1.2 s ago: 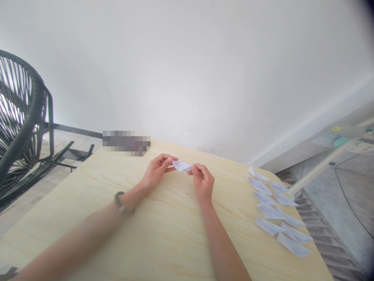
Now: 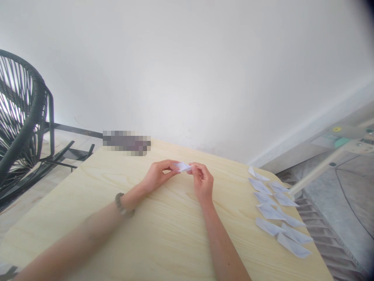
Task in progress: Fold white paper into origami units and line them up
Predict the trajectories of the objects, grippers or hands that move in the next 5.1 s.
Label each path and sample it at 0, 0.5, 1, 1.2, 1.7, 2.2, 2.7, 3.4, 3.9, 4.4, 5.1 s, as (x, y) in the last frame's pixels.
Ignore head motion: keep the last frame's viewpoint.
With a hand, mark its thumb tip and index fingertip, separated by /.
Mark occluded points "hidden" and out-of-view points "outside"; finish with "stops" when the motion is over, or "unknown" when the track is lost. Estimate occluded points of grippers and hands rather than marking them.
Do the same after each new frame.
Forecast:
left hand: (178, 172)/(179, 173) (175, 173)/(179, 172) (178, 174)/(180, 174) (177, 172)/(178, 167) (177, 172)/(179, 171) (178, 174)/(180, 172) (177, 172)/(177, 169) (178, 171)/(176, 162) (179, 177)/(184, 174) (177, 173)/(181, 170) (179, 173)/(182, 170)
right hand: (195, 168)/(191, 166) (187, 175)/(185, 170) (186, 175)/(182, 174) (186, 175)/(182, 173) (185, 175)/(179, 171) (184, 175)/(179, 173) (185, 175)/(183, 171) (188, 171)/(193, 165) (188, 173)/(190, 167) (185, 175)/(183, 171) (184, 174)/(180, 170)

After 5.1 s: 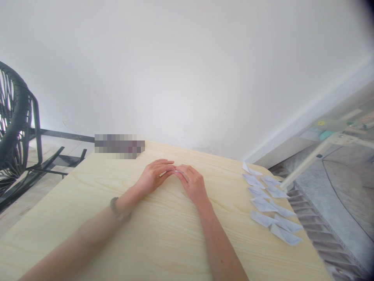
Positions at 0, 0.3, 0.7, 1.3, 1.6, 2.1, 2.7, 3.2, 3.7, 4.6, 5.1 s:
left hand: (174, 173)/(177, 170) (174, 174)/(175, 171) (173, 174)/(176, 176) (174, 174)/(174, 176) (173, 172)/(173, 176) (176, 175)/(176, 177) (175, 177)/(177, 169) (173, 174)/(176, 173) (172, 173)/(173, 174) (170, 173)/(172, 173) (168, 175)/(171, 171)
right hand: (180, 174)/(175, 170) (180, 174)/(176, 172) (181, 175)/(176, 174) (182, 175)/(178, 178) (182, 173)/(179, 179) (180, 174)/(178, 182) (185, 170)/(182, 174) (182, 175)/(177, 174) (182, 176)/(178, 174) (186, 174)/(181, 177) (186, 176)/(181, 174)

